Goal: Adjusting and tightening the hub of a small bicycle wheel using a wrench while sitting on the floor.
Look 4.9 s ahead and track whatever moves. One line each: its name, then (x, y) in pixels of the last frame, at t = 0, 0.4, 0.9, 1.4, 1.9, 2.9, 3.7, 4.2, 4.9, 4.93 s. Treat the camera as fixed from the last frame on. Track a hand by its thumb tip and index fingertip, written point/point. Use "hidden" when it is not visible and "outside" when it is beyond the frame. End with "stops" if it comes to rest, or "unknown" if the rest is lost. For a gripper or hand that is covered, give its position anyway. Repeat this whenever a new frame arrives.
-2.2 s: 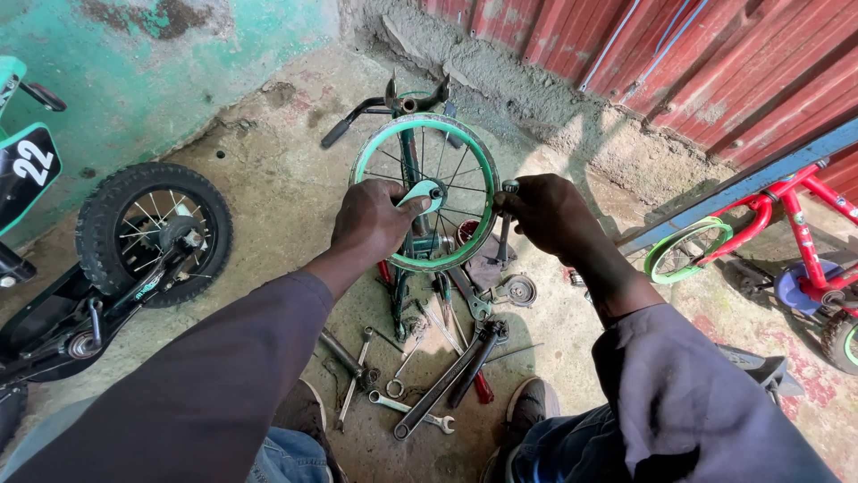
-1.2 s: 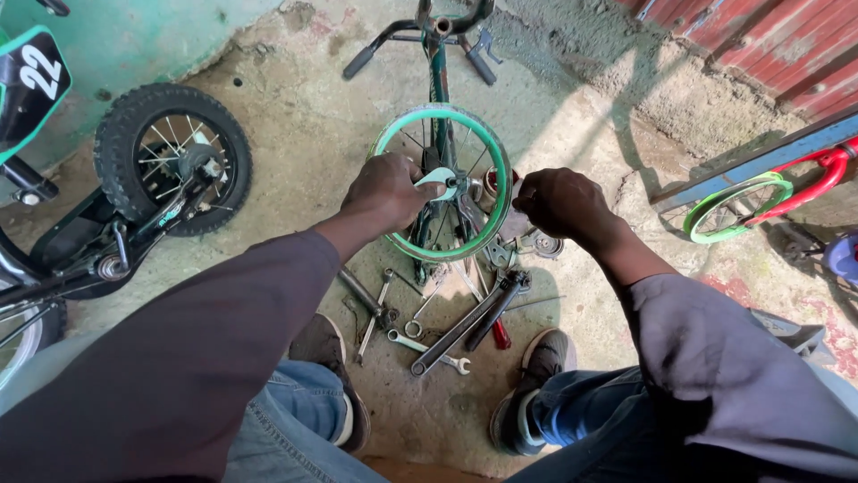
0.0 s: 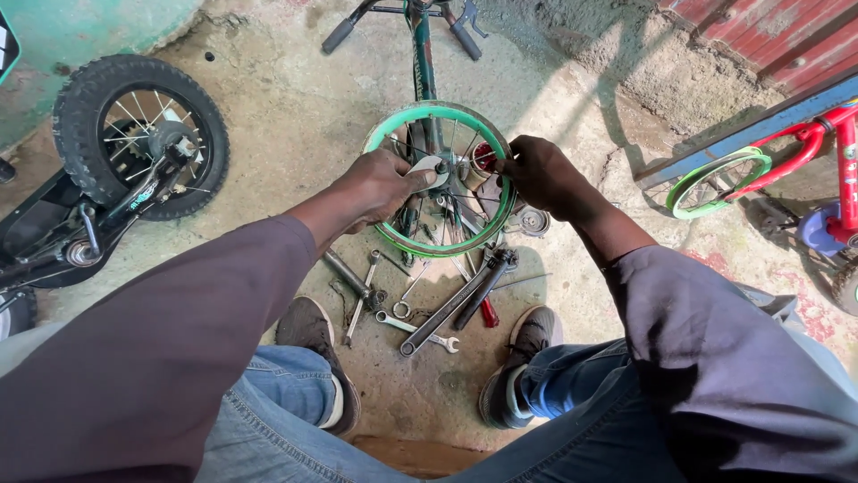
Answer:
small green bicycle wheel: (438, 178) (432, 172) (416, 190) (422, 138) (454, 95) (469, 82) (471, 35) (483, 12) (484, 3) outside
flat cone wrench with blue handle: (421, 170) (419, 168) (409, 183) (412, 137) (433, 103) (442, 95) (450, 88) (448, 88) (438, 90) (437, 87)
left hand: (430, 177)/(418, 198) (424, 175)/(410, 191) (413, 187)/(390, 184) (413, 142)/(399, 153) (446, 104)/(446, 139) (458, 102)/(453, 141) (467, 98)/(445, 87) (468, 95)/(454, 73) (459, 87)/(450, 65) (458, 83)/(449, 63)
right hand: (490, 165)/(501, 165) (498, 162)/(512, 153) (502, 160)/(514, 155) (516, 147)/(528, 143) (530, 75)/(526, 111) (571, 47)/(538, 80) (494, 93)/(502, 73) (496, 92)/(519, 36) (512, 85)/(523, 36) (516, 85)/(535, 38)

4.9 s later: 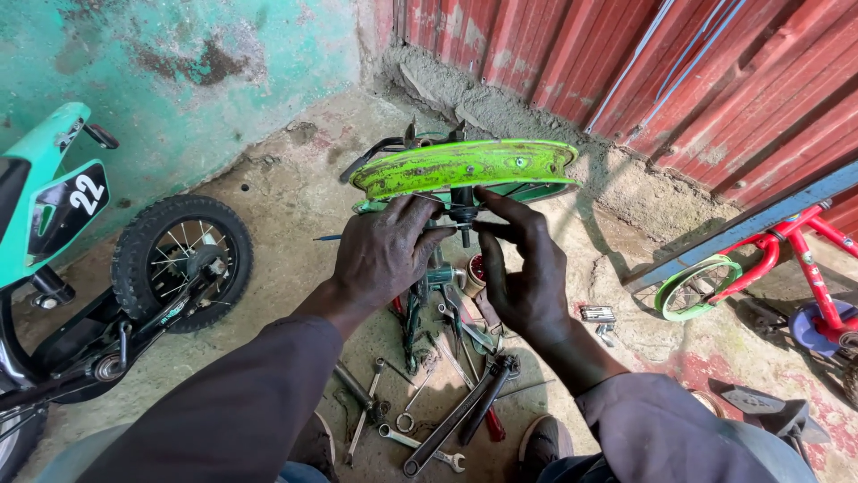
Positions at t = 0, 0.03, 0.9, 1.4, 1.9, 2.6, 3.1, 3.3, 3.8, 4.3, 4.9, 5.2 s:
small green bicycle wheel: (463, 174) (461, 172) (460, 176) (461, 178) (465, 180) (444, 275) (421, 314) (422, 316) (413, 316) (407, 317) stops
flat cone wrench with blue handle: (432, 228) (431, 227) (433, 225) (437, 226) (437, 227) (439, 296) (417, 328) (418, 330) (409, 330) (402, 328) stops
left hand: (448, 226)/(441, 210) (447, 224)/(440, 209) (443, 229)/(439, 202) (446, 230)/(441, 206) (452, 235)/(444, 216) (449, 300)/(437, 302) (426, 333)/(408, 331) (429, 335)/(407, 333) (418, 332)/(405, 333) (407, 329)/(411, 349) stops
right hand: (485, 229)/(490, 199) (488, 230)/(498, 199) (467, 234)/(440, 249) (463, 234)/(451, 256) (473, 234)/(452, 255) (479, 249)/(478, 268) (484, 265)/(488, 279) (480, 270)/(487, 281) (480, 288)/(496, 290) (484, 295)/(499, 296) (486, 301)/(497, 300) (484, 303)/(497, 301)

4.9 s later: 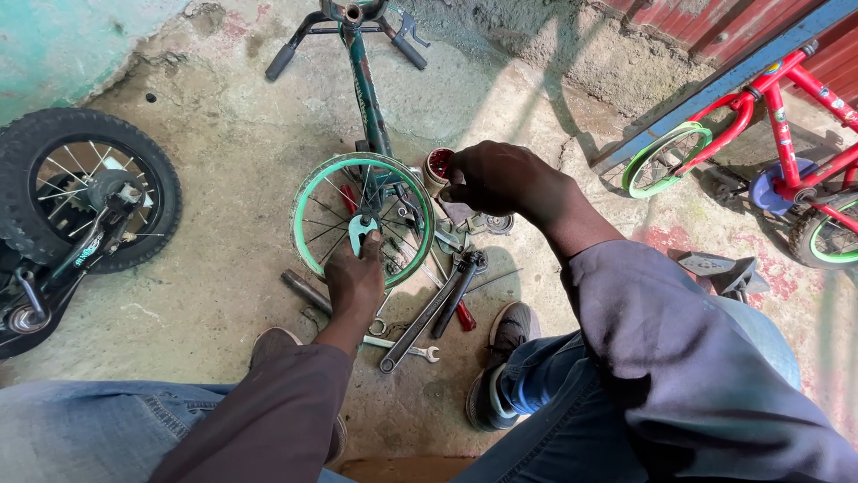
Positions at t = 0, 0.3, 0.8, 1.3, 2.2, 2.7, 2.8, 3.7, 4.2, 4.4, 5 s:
small green bicycle wheel: (363, 221) (360, 221) (349, 221) (318, 210) (347, 208) (359, 213) (358, 211) (360, 213) (352, 210) (349, 210) (344, 211)
flat cone wrench with blue handle: (358, 235) (355, 235) (345, 235) (319, 226) (344, 224) (357, 228) (355, 226) (356, 228) (349, 227) stops
left hand: (362, 235)/(370, 255) (361, 236)/(370, 256) (353, 233)/(361, 251) (332, 227)/(327, 243) (351, 225)/(344, 231) (365, 228)/(363, 241) (359, 228)/(364, 242) (362, 229)/(365, 245) (356, 227)/(359, 240) stops
right hand: (444, 193)/(457, 192) (442, 196)/(458, 193) (443, 198)/(458, 194) (437, 215)/(446, 209) (460, 210)/(464, 206) (474, 203)/(473, 200) (468, 174)/(469, 170) (458, 178)/(462, 176) (463, 175)/(461, 172) (427, 187)/(414, 171) (422, 201)/(413, 189)

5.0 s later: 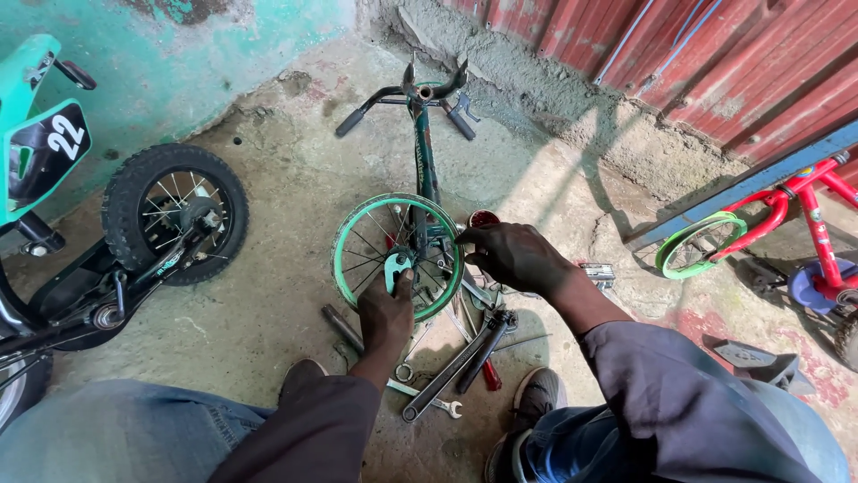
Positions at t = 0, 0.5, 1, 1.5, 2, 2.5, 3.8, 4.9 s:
small green bicycle wheel: (397, 258) (415, 252) (415, 243) (408, 255) (434, 241) (439, 240) (430, 284) (397, 353)
flat cone wrench with blue handle: (393, 272) (411, 271) (409, 269) (400, 268) (420, 266) (422, 269) (424, 290) (402, 352)
long silver ring wrench: (468, 286) (468, 286) (468, 286) (468, 286) (468, 286) (468, 286) (468, 286) (450, 278)
left hand: (402, 274)/(402, 282) (422, 274)/(414, 279) (424, 268)/(410, 270) (406, 271)/(414, 292) (441, 262)/(434, 280) (453, 269)/(443, 274) (438, 298)/(418, 302) (406, 367)/(388, 365)
right hand: (470, 257)/(462, 246) (450, 264)/(417, 248) (459, 260)/(450, 257) (499, 217)/(503, 196) (482, 217)/(492, 192) (470, 203)/(478, 206) (493, 256)/(502, 260) (464, 295)/(458, 281)

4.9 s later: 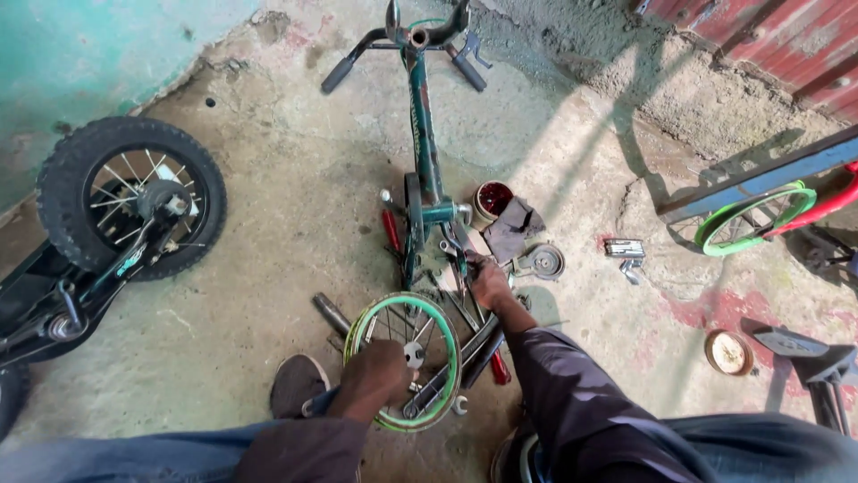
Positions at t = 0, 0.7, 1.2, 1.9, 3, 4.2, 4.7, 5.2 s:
small green bicycle wheel: (402, 360) (418, 326) (443, 272) (441, 254) stops
flat cone wrench with blue handle: (408, 358) (418, 323) (439, 282) (434, 270) stops
long silver ring wrench: (463, 258) (534, 179) (512, 293) (495, 310) (496, 343) (480, 358) (480, 356) (494, 352)
left hand: (412, 377)/(393, 372) (430, 333)/(403, 337) (461, 288)/(436, 294) (428, 271)/(438, 292) (432, 281)/(423, 270) stops
right hand: (477, 275)/(471, 260) (520, 175)/(524, 190) (485, 273)/(496, 306) (465, 295)/(477, 318) (466, 291)/(461, 321) (452, 294)/(449, 331) (451, 295)/(446, 325) (463, 296)/(458, 329)

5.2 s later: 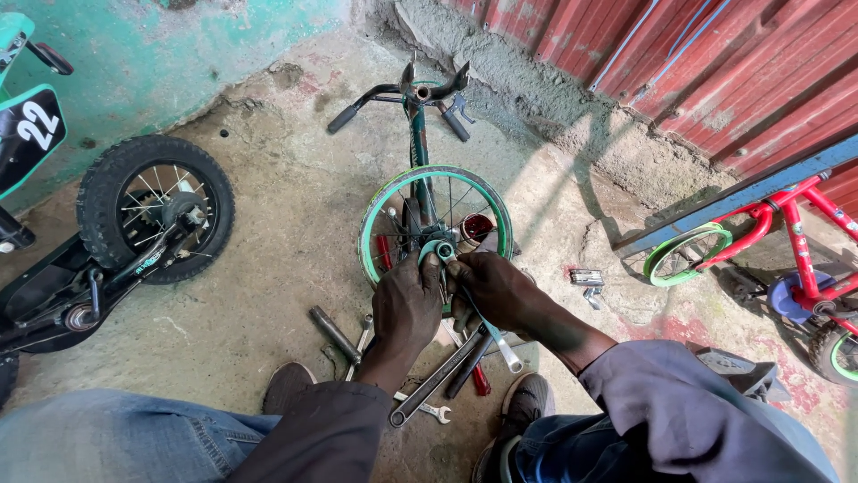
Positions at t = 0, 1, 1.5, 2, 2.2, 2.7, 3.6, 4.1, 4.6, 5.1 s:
small green bicycle wheel: (436, 239) (445, 247) (450, 239) (444, 247) (445, 243) (444, 248) (406, 320) (414, 262) (407, 262) (418, 267)
flat cone wrench with blue handle: (428, 254) (435, 260) (358, 318) (349, 313) (348, 308) (352, 309) (400, 312) (404, 250) (395, 257) (410, 265)
long silver ring wrench: (480, 310) (524, 183) (525, 186) (524, 206) (526, 208) (528, 196) (516, 250) (510, 274) hidden hidden
left hand: (429, 258)/(421, 258) (434, 258)/(428, 260) (450, 282)/(432, 265) (439, 263)/(423, 245) (439, 266)/(426, 247) (443, 268)/(419, 249) (405, 314)/(382, 334) (410, 249)/(385, 288) (399, 255)/(385, 284) (408, 261)/(394, 292)
right hand: (456, 267)/(452, 295) (497, 200)/(512, 196) (488, 227)/(485, 206) (494, 264)/(494, 226) (495, 260)/(497, 232) (503, 234)/(499, 223) (510, 236)/(520, 222) (508, 228)/(509, 217) (466, 286)/(457, 262) (441, 276)/(440, 247)

